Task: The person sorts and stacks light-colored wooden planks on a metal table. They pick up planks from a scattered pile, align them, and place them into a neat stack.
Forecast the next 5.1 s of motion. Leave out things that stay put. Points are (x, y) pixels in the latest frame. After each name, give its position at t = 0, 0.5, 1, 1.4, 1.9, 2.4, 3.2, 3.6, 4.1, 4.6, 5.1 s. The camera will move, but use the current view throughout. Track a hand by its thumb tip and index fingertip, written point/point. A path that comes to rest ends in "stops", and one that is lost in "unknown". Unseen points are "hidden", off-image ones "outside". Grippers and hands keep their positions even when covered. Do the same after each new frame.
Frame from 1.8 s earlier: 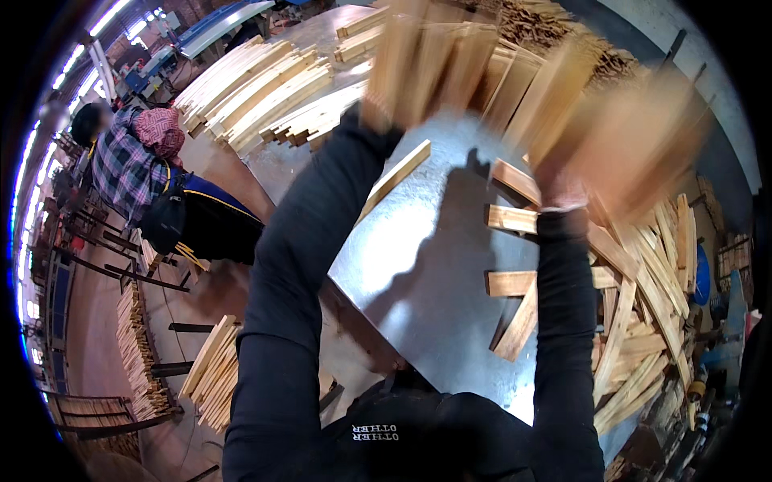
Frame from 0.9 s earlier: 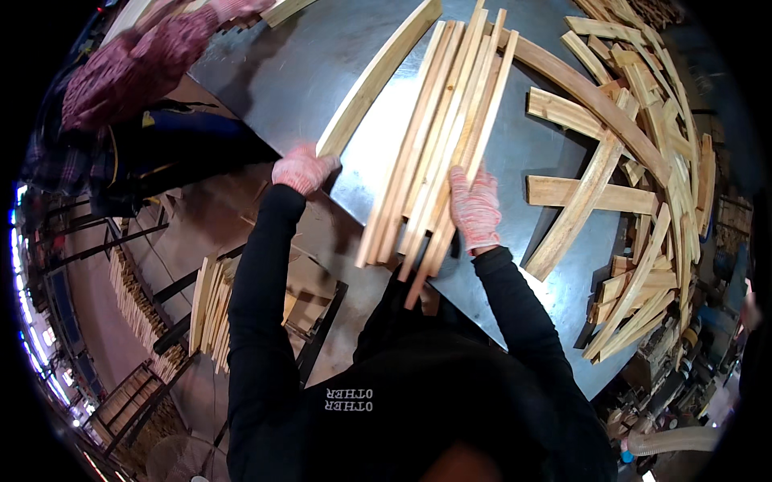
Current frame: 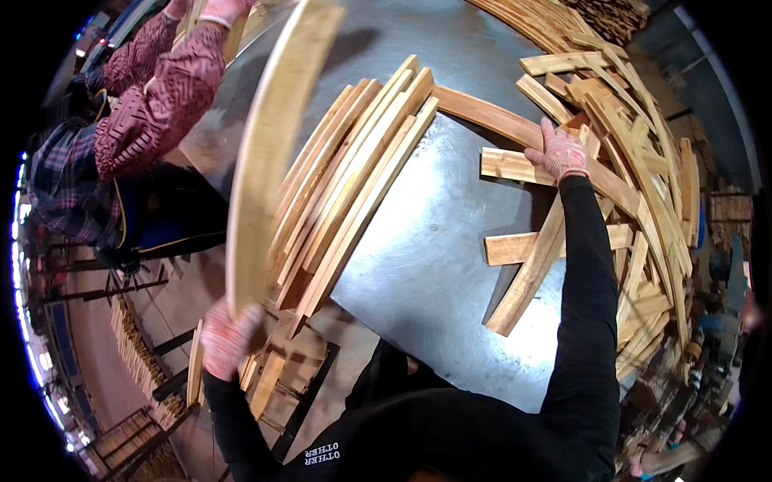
pale wooden plank: (268, 151) (394, 193) (406, 202) (411, 232) (421, 248) (437, 221) (382, 192) (382, 192) (382, 192) hidden hidden
reddish wooden plank: (537, 139) (608, 102) (606, 142) (604, 223) (588, 293) (588, 293) hidden hidden hidden hidden hidden
tan wooden plank with a knot: hidden (635, 136) (635, 136) (635, 136) (517, 107) (601, 196) (588, 269) (519, 272) (586, 250) (537, 291) (478, 270)
brown wooden plank: hidden hidden hidden hidden hidden hidden (602, 263) (597, 272) (687, 292) (540, 277) (475, 269)
pale wooden plank: hidden hidden hidden hidden hidden hidden hidden (596, 272) (596, 272) (596, 272) (542, 299)
left hand: (265, 305)/(263, 295) (338, 287)/(334, 281) (358, 305)/(344, 295) (382, 305)/(371, 301) (363, 282)/(409, 282) (384, 267)/(426, 253) (336, 276)/(291, 256) (479, 300)/(477, 288) (511, 312)/(510, 268) (493, 346)/(490, 313) (451, 336)/(442, 301)
right hand: (530, 154)/(547, 122) (615, 155)/(635, 144) (593, 172)/(608, 158) (590, 178)/(614, 150) (570, 142)/(577, 118) (613, 225)/(618, 212) (563, 279)/(555, 271) (575, 278)/(606, 260) (701, 282)/(704, 243) (573, 228)/(572, 216) (545, 279)/(567, 263)

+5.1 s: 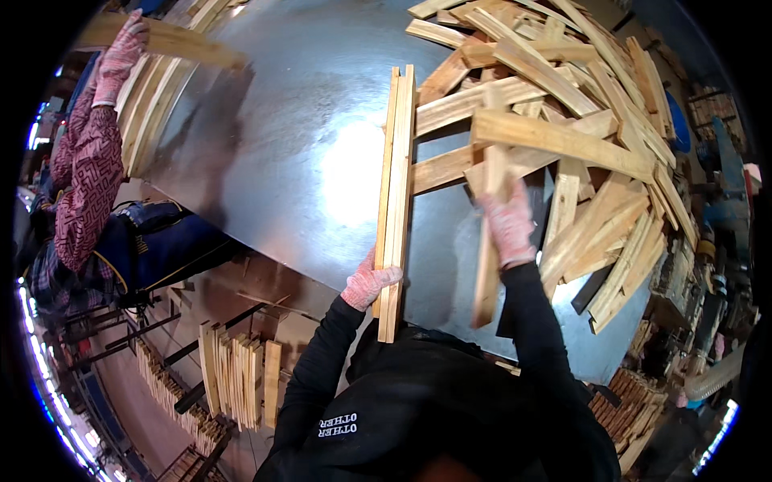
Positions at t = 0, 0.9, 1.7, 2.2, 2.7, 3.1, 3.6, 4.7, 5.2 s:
pale wooden plank: (492, 217) (345, 188) hidden hidden hidden hidden hidden hidden hidden
stack of wooden planks: hidden (333, 189) (325, 191) (325, 191) (325, 191) (325, 191) (333, 175) (330, 207) (323, 199)
tan wooden plank: (561, 142) (410, 188) (339, 96) (272, 54) (257, 8) hidden hidden hidden hidden
light wooden plank: hidden hidden (564, 123) (551, 130) (506, 149) (412, 179) (349, 174) hidden hidden
light wooden plank: hidden hidden hidden hidden hidden (555, 172) (450, 193) (476, 211) (338, 198)
wide light wooden plank: hidden hidden hidden hidden hidden hidden hidden (566, 239) (550, 258)
left hand: (399, 272)/(389, 243) (339, 263)/(310, 238) (354, 239)/(331, 201) (263, 136)/(251, 135) (391, 221)/(375, 189) (392, 227)/(394, 217) (335, 256)/(290, 234) (456, 255)/(452, 246) (334, 256)/(311, 227)
right hand: (481, 192)/(508, 172) (413, 153)/(422, 165) (422, 100)/(436, 74) (546, 163)/(545, 107) (508, 129)/(508, 109) (558, 199)/(541, 148) (423, 145)/(425, 127) (556, 226)/(586, 225) (574, 290)/(532, 253)

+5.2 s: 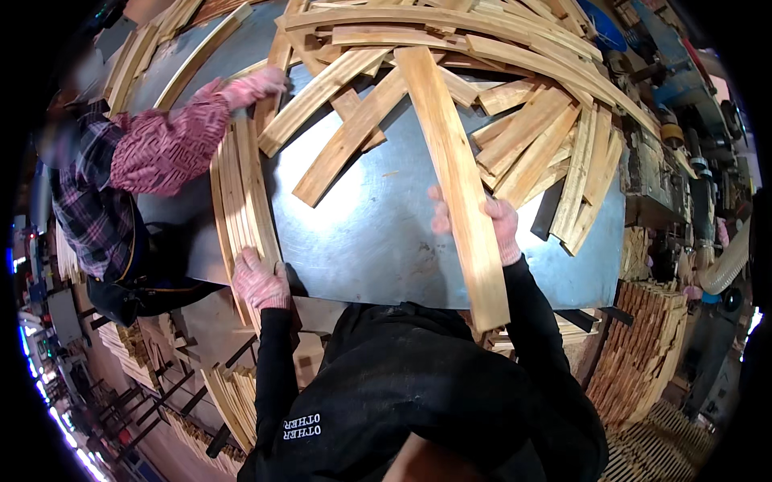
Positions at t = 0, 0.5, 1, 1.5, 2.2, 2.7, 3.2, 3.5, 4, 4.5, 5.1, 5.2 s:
stack of wooden planks: (244, 217) (252, 218) (252, 218) (252, 218) (252, 218) (252, 218) (252, 218) (252, 218) (253, 216) (251, 218) (275, 222) (274, 225)
wide light wooden plank: (456, 187) (342, 167) (353, 140) (379, 98) (394, 95) (440, 108) hidden hidden hidden hidden hidden hidden
brown wooden plank: hidden (528, 51) (524, 45) (478, 7) (434, 104) (396, 86) hidden hidden hidden hidden hidden hidden
short wooden plank: hidden hidden hidden hidden (459, 20) (491, 113) (590, 244) (571, 271) (579, 275) (586, 278) stops
pale wooden plank: hidden hidden hidden hidden hidden hidden hidden hidden (571, 167) (561, 187) (345, 192) (335, 208)
left hand: (276, 264)/(244, 245) (359, 238)/(353, 224) (379, 217)/(367, 207) (388, 181)/(378, 175) (407, 185)/(392, 168) (441, 191)/(431, 178) (519, 255)/(544, 243) (484, 266)/(509, 232) (307, 242)/(270, 224) (276, 262)/(227, 267) (285, 259)/(267, 256) (287, 256)/(271, 252)
right hand: (495, 209)/(437, 190) (448, 111)/(461, 64) (496, 53)/(494, 32) outside (482, 44)/(501, 35) (492, 104)/(521, 80) (549, 231)/(566, 240) (574, 265)/(573, 274) (580, 241)/(608, 253) (516, 232)/(515, 220) (345, 301)/(346, 284) (345, 302)/(347, 283)

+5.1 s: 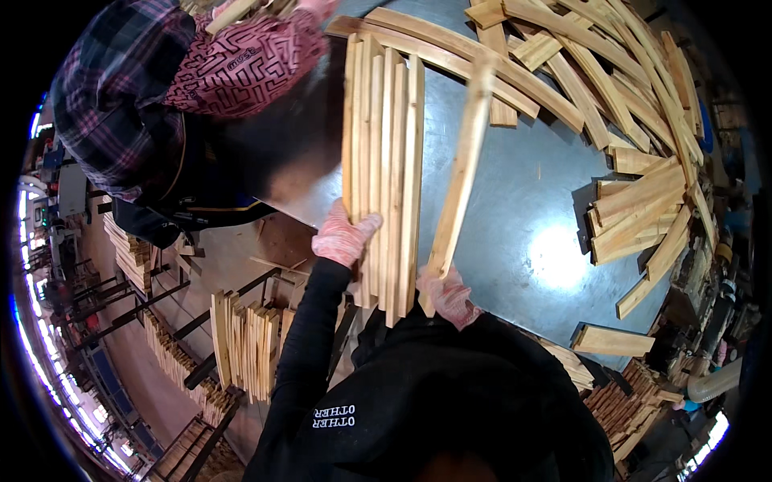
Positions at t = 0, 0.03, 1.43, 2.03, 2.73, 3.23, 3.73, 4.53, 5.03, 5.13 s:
stack of wooden planks: (382, 175) (383, 178) (421, 153) (361, 129) (346, 153) stops
pale wooden plank: (463, 175) (446, 186) (459, 142) hidden hidden hidden hidden hidden hidden hidden
bundle of wooden planks: hidden hidden hidden (640, 201) (658, 199) (650, 207) (576, 172) (530, 171) (510, 159) (514, 159)
tan wooden plank: hidden hidden hidden hidden (686, 252) (686, 252) (664, 244) (542, 183) (509, 153) (515, 143)
light wooden plank: hidden hidden hidden hidden hidden hidden hidden (632, 220) (601, 219) (551, 163)
left hand: (377, 218)/(351, 205) (383, 218)/(359, 204) (408, 156)/(395, 126) (353, 213)/(308, 171) (607, 216)/(616, 161) (592, 229)/(586, 189) (492, 199)/(518, 213) (502, 212)/(513, 211) (474, 219)/(468, 202) (474, 212)/(466, 197)
right hand: (419, 283)/(423, 265) (418, 284)/(423, 264) (444, 183)/(459, 132) (431, 168)/(442, 148) (640, 252)/(653, 273) (623, 240)/(629, 246) (555, 302)/(568, 291) (557, 214)/(600, 212) (549, 254)/(579, 244) (504, 240)/(541, 219)

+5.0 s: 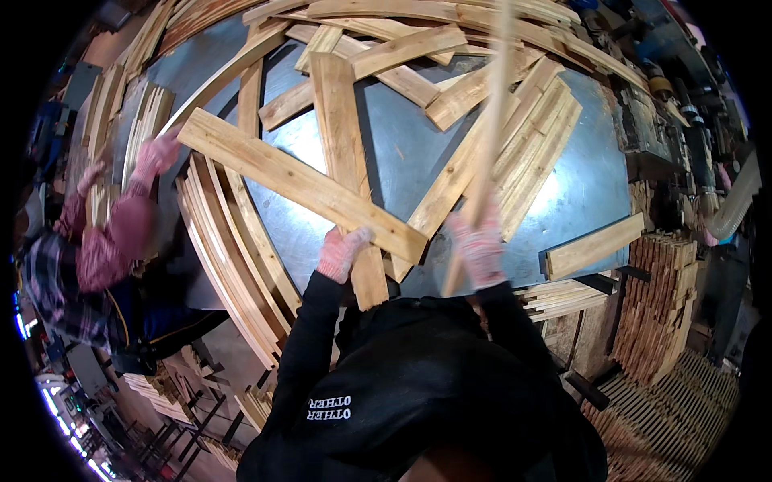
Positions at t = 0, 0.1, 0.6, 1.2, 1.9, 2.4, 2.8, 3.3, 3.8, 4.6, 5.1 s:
bundle of wooden planks: (346, 169) (350, 166) (333, 154) (362, 155) (370, 159) (367, 156) (380, 157) (384, 161) (376, 158) (357, 177) (321, 66)
light wooden plank: (485, 151) (398, 139) (318, 175) hidden hidden hidden hidden hidden hidden hidden hidden
knotty wooden plank: (449, 187) (449, 187) (463, 180) (376, 159) hidden hidden hidden hidden hidden hidden hidden
reddish wooden plank: (513, 127) (513, 127) (513, 127) (513, 127) (513, 127) (490, 159) (392, 162) hidden hidden hidden hidden
knotty pale wooden plank: (525, 145) (525, 145) (525, 145) (525, 145) (525, 145) (525, 145) (525, 145) (521, 147) (380, 167) hidden hidden
knotty pale wooden plank: (540, 166) (540, 166) (540, 166) (540, 166) (540, 166) (540, 166) (540, 166) (540, 166) (539, 143) (392, 193) hidden
left hand: (366, 230)/(361, 217) (361, 225)/(356, 213) (344, 226)/(323, 207) (366, 238)/(312, 206) (373, 246)/(323, 209) (367, 242)/(321, 203) (373, 248)/(327, 208) (371, 246)/(329, 207) (365, 257)/(322, 215) (339, 198)/(311, 179) (308, 92)/(281, 30)
right hand: (450, 218)/(481, 187) (398, 233)/(421, 193) (440, 166)/(485, 148) (461, 161)/(510, 152) (398, 186)/(414, 169) (451, 208)/(467, 186) (443, 196)/(477, 177) (495, 220)/(528, 202) (499, 205)/(538, 193) (383, 198)/(399, 173) (390, 73)/(363, 58)

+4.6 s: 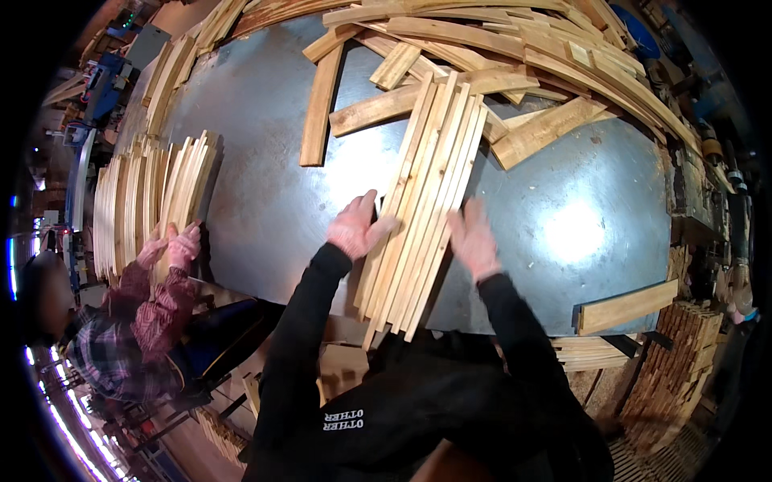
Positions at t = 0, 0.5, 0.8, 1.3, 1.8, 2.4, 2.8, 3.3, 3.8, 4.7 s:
bundle of wooden planks: (422, 205) (413, 96) (357, 80) (215, 189) (185, 176) (217, 161) (217, 161) hidden hidden hidden
tan wooden plank: hidden hidden hidden hidden (402, 87) (382, 142) (397, 167) (434, 139) (473, 160) (443, 184)
pair of brown wooden planks: hidden hidden hidden hidden hidden (556, 93) (545, 129) (563, 185) stops
pale wooden plank: hidden hidden hidden hidden hidden hidden hidden (602, 202) (469, 179) (439, 198)
pale wooden plank: hidden hidden hidden hidden hidden hidden hidden (623, 217) (623, 217) (445, 198)
left hand: (396, 217)/(372, 193) (392, 114)/(371, 45) (269, 24)/(297, 8) (281, 213)/(270, 180) (231, 227)/(204, 212) (397, 209)/(414, 207) (406, 221)/(412, 219) (426, 221)/(424, 212) (457, 222)/(460, 223) (456, 219)/(451, 214)
right hand: (438, 226)/(457, 204) (469, 109)/(445, 88) (416, 48)/(416, 17) (310, 211)/(333, 153) (238, 248)/(250, 226) (455, 137)/(471, 107) (516, 147)/(526, 125) (560, 221)/(596, 225) (483, 223)/(498, 221) (487, 239)/(532, 231)

